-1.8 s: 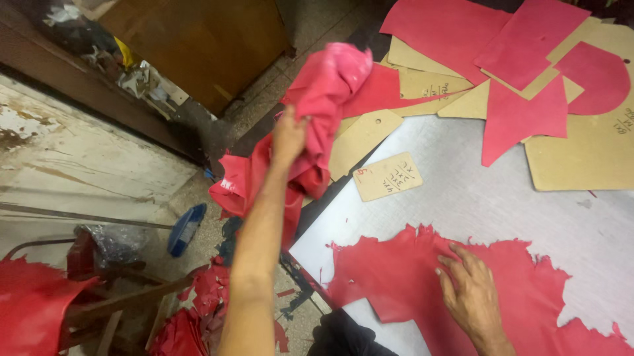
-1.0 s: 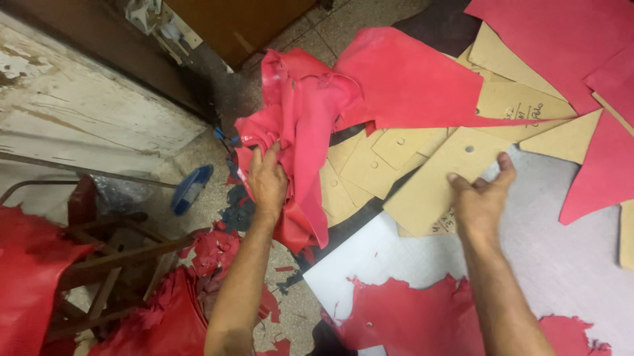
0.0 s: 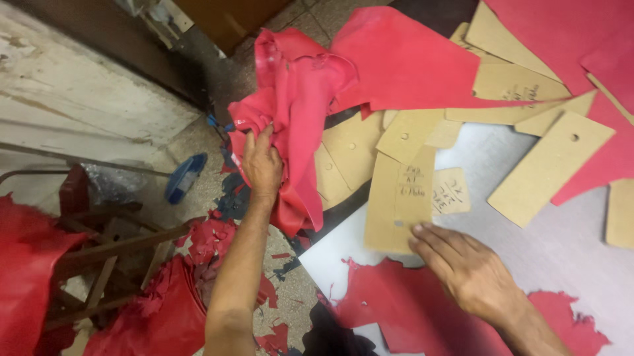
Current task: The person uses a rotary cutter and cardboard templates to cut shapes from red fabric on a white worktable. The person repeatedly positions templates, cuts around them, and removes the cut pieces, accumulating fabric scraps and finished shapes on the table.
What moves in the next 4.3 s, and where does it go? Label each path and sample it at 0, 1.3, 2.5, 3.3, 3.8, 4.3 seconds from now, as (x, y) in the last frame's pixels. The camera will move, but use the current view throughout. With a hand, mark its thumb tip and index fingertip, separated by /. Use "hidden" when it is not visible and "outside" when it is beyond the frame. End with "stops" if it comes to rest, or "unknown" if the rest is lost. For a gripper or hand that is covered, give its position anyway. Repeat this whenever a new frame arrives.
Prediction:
crumpled bundle of red and pink leather: (289, 124) (351, 171) (343, 181) stops
long curved cardboard template: (401, 198) hidden outside outside outside outside
left hand: (270, 147)/(270, 123) (383, 250)/(390, 214) outside outside outside outside

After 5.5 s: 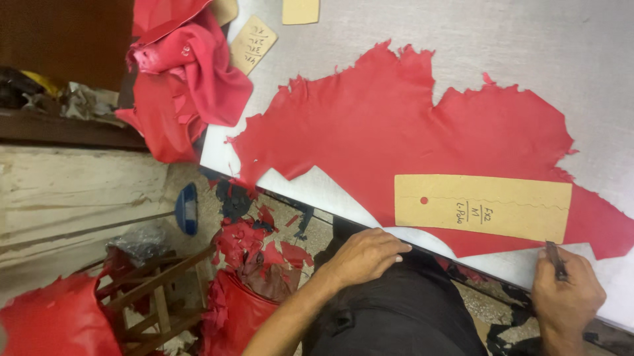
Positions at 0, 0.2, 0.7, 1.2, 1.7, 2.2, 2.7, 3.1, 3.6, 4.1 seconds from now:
long curved cardboard template: (481, 207) (481, 207) (481, 207) (477, 204) (475, 204) (472, 205) (482, 207) (487, 209) (471, 207) (468, 203)
metal cutter knife: (556, 261) (558, 261) (605, 267) (553, 254) (550, 252) (553, 253) (439, 178) (431, 177) (610, 205) (567, 203)
left hand: (399, 260)/(406, 249) (407, 266)/(414, 255) (380, 230)/(383, 219) (390, 225)/(389, 208) (391, 225)/(390, 209) (391, 229)/(387, 211) (476, 266)/(465, 216) (469, 269)/(467, 228) (458, 250)/(460, 218) (453, 222)/(495, 196)
right hand: (547, 257)/(550, 259) (550, 257)/(555, 260) (589, 253)/(596, 250) (550, 247)/(554, 234) (548, 247)/(552, 234) (550, 252)/(557, 237) (466, 193)/(451, 175) (433, 195)/(416, 172) (619, 221)/(608, 203) (561, 219)/(567, 202)

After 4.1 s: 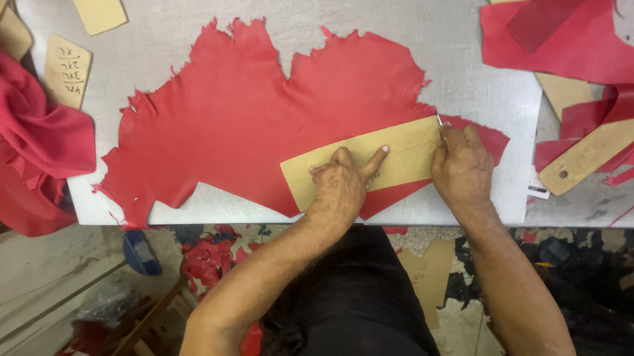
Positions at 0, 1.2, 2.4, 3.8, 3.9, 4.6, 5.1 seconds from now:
red leather hide: (277, 121) (277, 121) (277, 121) (265, 124) (260, 123) (258, 130) (263, 120)
long curved cardboard template: (363, 160) (385, 155) (384, 162) outside stops
metal cutter knife: (442, 131) (301, 185) (358, 205) (480, 127) (476, 120) (521, 40) (427, 68)
cut red leather strip: hidden hidden hidden (410, 134) (405, 130) (477, 50) (528, 20)
left hand: (357, 183)/(384, 145) (359, 139)/(384, 139) (358, 151)/(382, 144) (336, 159)/(337, 133) (328, 154)/(332, 131) (324, 152)/(317, 135) (280, 139)/(270, 124)
right hand: (446, 145)/(446, 128) (300, 188)/(299, 176) (355, 219)/(340, 204) (467, 133)/(480, 137) (467, 126)/(481, 125) (504, 51)/(512, 54) (416, 77)/(439, 66)

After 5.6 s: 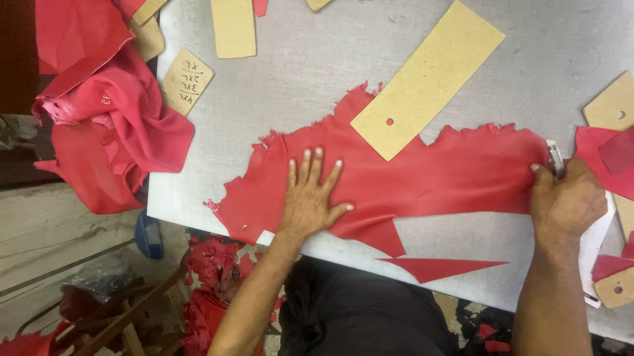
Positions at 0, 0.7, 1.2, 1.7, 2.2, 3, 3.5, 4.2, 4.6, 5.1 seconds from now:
red leather hide: (371, 178) (399, 180) stops
long curved cardboard template: (429, 82) (433, 93) (459, 223) (373, 186) (370, 176) stops
metal cutter knife: (556, 158) (537, 62) (481, 321) (392, 263) (367, 266) (372, 261) (377, 259) (381, 257) (382, 257) (401, 257)
left hand: (355, 208)/(340, 162) (352, 168)/(354, 128) (347, 93)/(359, 68) (377, 199)/(378, 136) (366, 199)/(374, 130) (380, 198)/(392, 130) (380, 199)/(382, 131) (378, 197)/(380, 131) (361, 180)/(379, 128) (362, 181)/(376, 128)
right hand: (540, 179)/(556, 183) (496, 89)/(553, 60) (457, 296)/(471, 279) (377, 247)/(377, 243) (382, 266)/(377, 240) (370, 267)/(376, 244) (374, 262)/(381, 243) (377, 259)/(382, 244) (380, 261)/(383, 244) (396, 255)/(401, 238)

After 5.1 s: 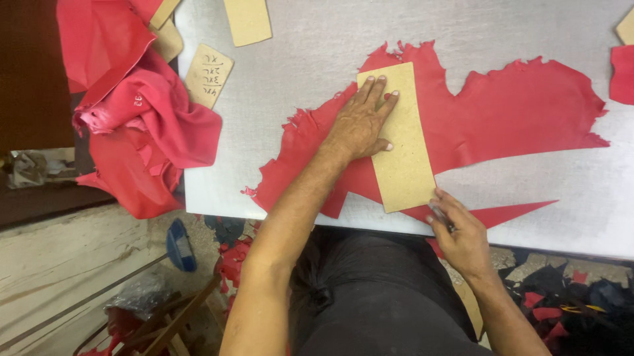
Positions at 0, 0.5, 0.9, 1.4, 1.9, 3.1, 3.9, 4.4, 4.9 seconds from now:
red leather hide: (436, 129) (436, 129) (436, 129) (436, 129) (407, 135) (336, 197) (379, 130) (382, 122) (383, 120)
long curved cardboard template: (396, 136) (399, 138) (399, 139) (594, 122) (600, 10) (554, 5) stops
metal cutter knife: (441, 217) (469, 202) (443, 192) (593, 232) outside (417, 204) (465, 128) (468, 129) (471, 127)
left hand: (389, 147)/(396, 91) (288, 135)/(287, 119) (308, 185)/(307, 172) (300, 179)/(299, 167) (291, 173)/(281, 174) (259, 167)/(248, 170) (322, 35)/(302, 28) (344, 72)/(353, 49) (380, 167)/(365, 125)
right hand: (436, 215)/(438, 197) (454, 203)/(469, 189) (425, 203)/(446, 191) (583, 210)/(598, 200) (611, 103)/(612, 89) (401, 202)/(414, 206) (467, 130)/(478, 140) (460, 126)/(471, 136) (472, 126)/(483, 132)

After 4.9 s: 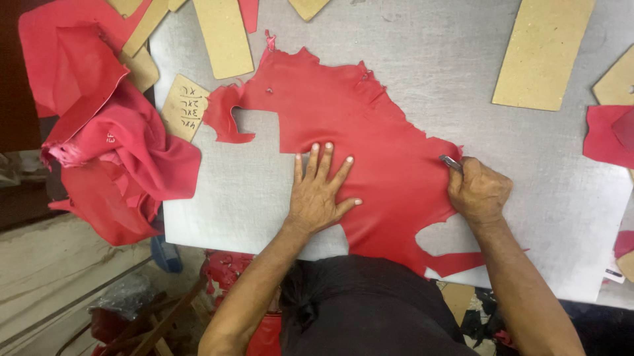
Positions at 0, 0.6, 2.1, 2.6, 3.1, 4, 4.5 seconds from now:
red leather hide: (367, 153) (358, 157) (369, 161) (369, 161) (369, 161) (350, 150) (371, 163)
long curved cardboard template: (542, 47) (542, 47) (542, 47) (530, 54) (519, 76) (516, 67) (568, 72)
metal cutter knife: (452, 163) (438, 164) (557, 93) (595, 120) (583, 110) (562, 92) hidden
left hand: (361, 201)/(348, 158) (303, 69)/(289, 59) (467, 230)/(452, 170) (352, 214)/(330, 173) (355, 223)/(343, 189) (404, 192)/(399, 180) (416, 251)/(417, 221)
right hand: (453, 163)/(463, 170) (441, 164)/(452, 171) (543, 110)/(569, 95) (506, 87)/(565, 49) (519, 80)/(527, 76) (510, 101)/(547, 100) (604, 70)/(623, 46)

